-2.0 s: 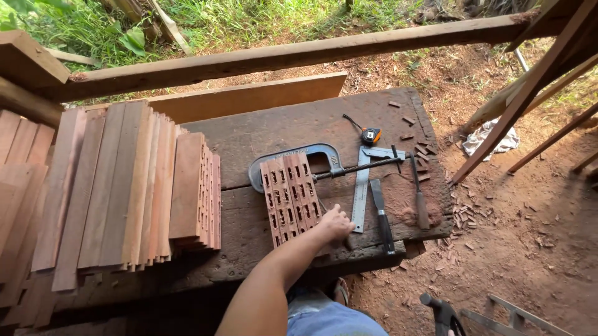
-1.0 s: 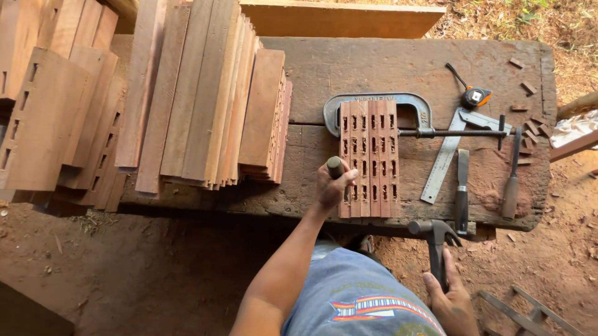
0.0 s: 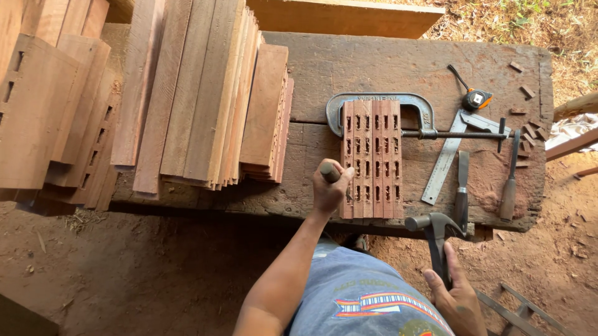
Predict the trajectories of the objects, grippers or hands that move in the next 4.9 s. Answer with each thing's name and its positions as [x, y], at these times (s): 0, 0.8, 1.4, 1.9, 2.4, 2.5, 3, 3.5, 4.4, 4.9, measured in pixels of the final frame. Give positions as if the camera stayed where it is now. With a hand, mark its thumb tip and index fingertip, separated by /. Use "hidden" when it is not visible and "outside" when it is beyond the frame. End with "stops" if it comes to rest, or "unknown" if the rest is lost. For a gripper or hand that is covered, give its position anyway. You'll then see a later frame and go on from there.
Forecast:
black claw hammer: [437, 250] [420, 227] [380, 221] [390, 219] [437, 245] [437, 245] [435, 248] [437, 247] [375, 212] [388, 208]
narrow chisel with brown wooden handle: [336, 180] [336, 198] [346, 186] [354, 176] [360, 235] [360, 230] [349, 167] [343, 178] hidden hidden
left hand: [350, 172]/[342, 177] [354, 194]/[346, 201] [364, 207]/[364, 200] [367, 177]/[365, 179] [370, 251]/[371, 250] [372, 245]/[370, 245] [357, 175]/[362, 158] [359, 183]/[350, 171] [356, 205]/[358, 183] [361, 198]/[363, 179]
right hand: [429, 274]/[449, 243] [411, 259]/[429, 221] [390, 247]/[391, 215] [391, 247]/[397, 212] [429, 266]/[446, 239] [429, 265]/[447, 239] [428, 269]/[445, 243] [430, 269]/[447, 243] [382, 243]/[384, 206] [392, 238]/[400, 202]

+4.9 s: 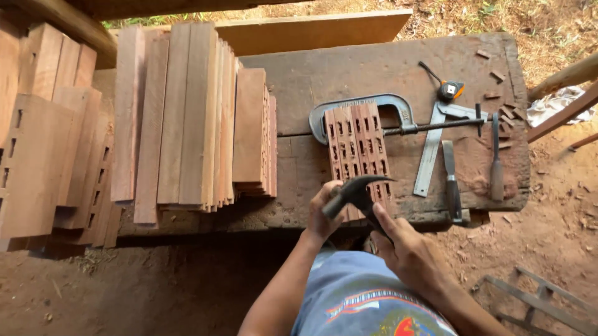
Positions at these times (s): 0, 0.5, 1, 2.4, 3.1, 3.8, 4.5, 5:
black claw hammer: [368, 211] [427, 242] [458, 271] [451, 279] [439, 267] [439, 269] hidden hidden
narrow chisel with brown wooden handle: hidden [338, 197] [341, 165] [332, 169] [343, 187] [352, 175] [386, 172] [383, 181]
wide chisel with black handle: [451, 181] [451, 181] [451, 181] [451, 181] [451, 181] [451, 181] [451, 181] [458, 167]
left hand: [345, 205]/[343, 186] [352, 196]/[347, 193] [355, 153]/[352, 153] [347, 154]/[342, 144] [364, 182]/[355, 188] [363, 181]/[355, 161] [403, 201]/[400, 198] [454, 189]/[471, 180]
right hand: [377, 239]/[378, 204] [422, 261]/[434, 233] [450, 286]/[474, 269] [441, 297]/[464, 279] [433, 284]/[452, 262] [432, 287]/[452, 266] unknown

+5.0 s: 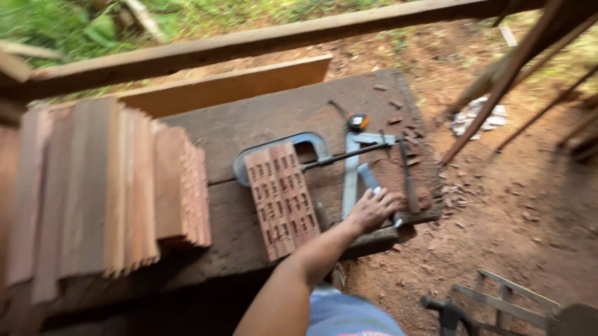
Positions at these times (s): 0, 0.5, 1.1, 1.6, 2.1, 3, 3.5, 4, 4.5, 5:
black claw hammer: hidden [413, 311] [371, 300] [370, 302] [368, 299] [362, 294] [356, 297] stops
narrow chisel with brown wooden handle: [325, 217] [313, 234] stops
wide chisel with black handle: [378, 193] [248, 223] [262, 245] [250, 241] [258, 241] [252, 241] [256, 242] [253, 240] [262, 243] [247, 215]
left hand: [385, 213]/[395, 202] [271, 215]/[263, 212] [288, 247]/[286, 237] [279, 240]/[264, 245] [288, 237]/[276, 240] [280, 239]/[271, 242] [283, 241]/[276, 243] [280, 239]/[271, 242] [284, 246]/[280, 246] [269, 198]/[268, 199]

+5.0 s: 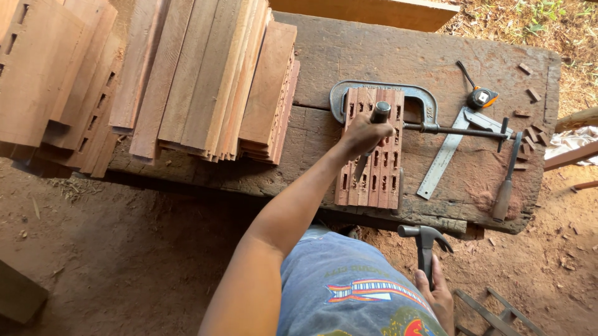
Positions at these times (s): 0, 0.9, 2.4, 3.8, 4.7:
black claw hammer: [425, 258] [471, 219] [412, 209] [445, 228] [445, 211]
wide chisel with black handle: [371, 138] [379, 167] hidden [391, 154] [385, 170]
left hand: [390, 131]/[389, 132] [391, 175]/[382, 176] [396, 192]/[391, 185] [409, 159]/[398, 160] [402, 178]/[390, 180]
right hand: [419, 275]/[435, 255] [457, 233]/[486, 196] [407, 233]/[425, 197] [436, 250]/[459, 219] [435, 228]/[459, 193]

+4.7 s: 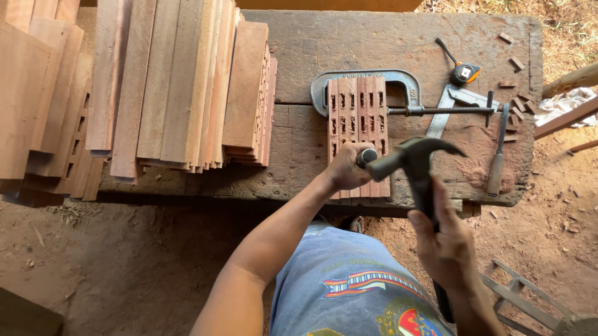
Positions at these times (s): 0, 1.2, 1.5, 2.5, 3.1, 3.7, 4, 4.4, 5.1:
black claw hammer: [422, 196] [405, 200] [437, 203] [441, 196] [440, 194] [423, 190] [409, 198] [391, 197] [424, 197]
wide chisel with black handle: [365, 160] [366, 142] [367, 138] [367, 150] [373, 150] [367, 157] [354, 168] [356, 163] [359, 156]
left hand: [383, 167]/[372, 169] [376, 190]/[371, 182] [385, 141]/[373, 146] [381, 153]/[372, 159] [387, 154]/[379, 159] [384, 165]/[376, 166] [370, 171]/[365, 173] [370, 169]/[363, 169] [373, 160]/[368, 163]
right hand: [414, 214]/[434, 177] [402, 226]/[415, 191] [429, 225]/[449, 190] [431, 212]/[449, 172] [431, 210]/[449, 171] [415, 211]/[432, 171] [403, 225]/[418, 184] [390, 224]/[399, 187] [416, 221]/[433, 183]

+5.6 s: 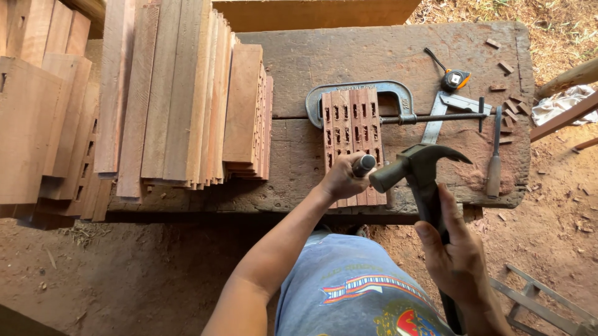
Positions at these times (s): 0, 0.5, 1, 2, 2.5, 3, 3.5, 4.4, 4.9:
black claw hammer: [428, 203] [408, 206] [440, 202] [384, 205] [379, 205] [414, 234] [416, 238] stops
wide chisel with black handle: [363, 168] [352, 167] [364, 153] [347, 169] [349, 174] [334, 162] [328, 168] [330, 175] [334, 177]
left hand: [374, 174]/[369, 174] [366, 171]/[358, 175] [377, 168]/[372, 164] [365, 177]/[360, 178] [360, 186]/[359, 181] [352, 170]/[342, 136] [349, 166]/[342, 141] [350, 173]/[341, 179] [355, 175]/[347, 181]
right hand: [421, 231]/[440, 187] [400, 232]/[417, 189] [428, 227]/[447, 182] [385, 232]/[391, 190] [381, 227]/[389, 190] [406, 250]/[419, 228] [410, 253]/[422, 231] [407, 254]/[421, 234] [406, 256]/[419, 235]

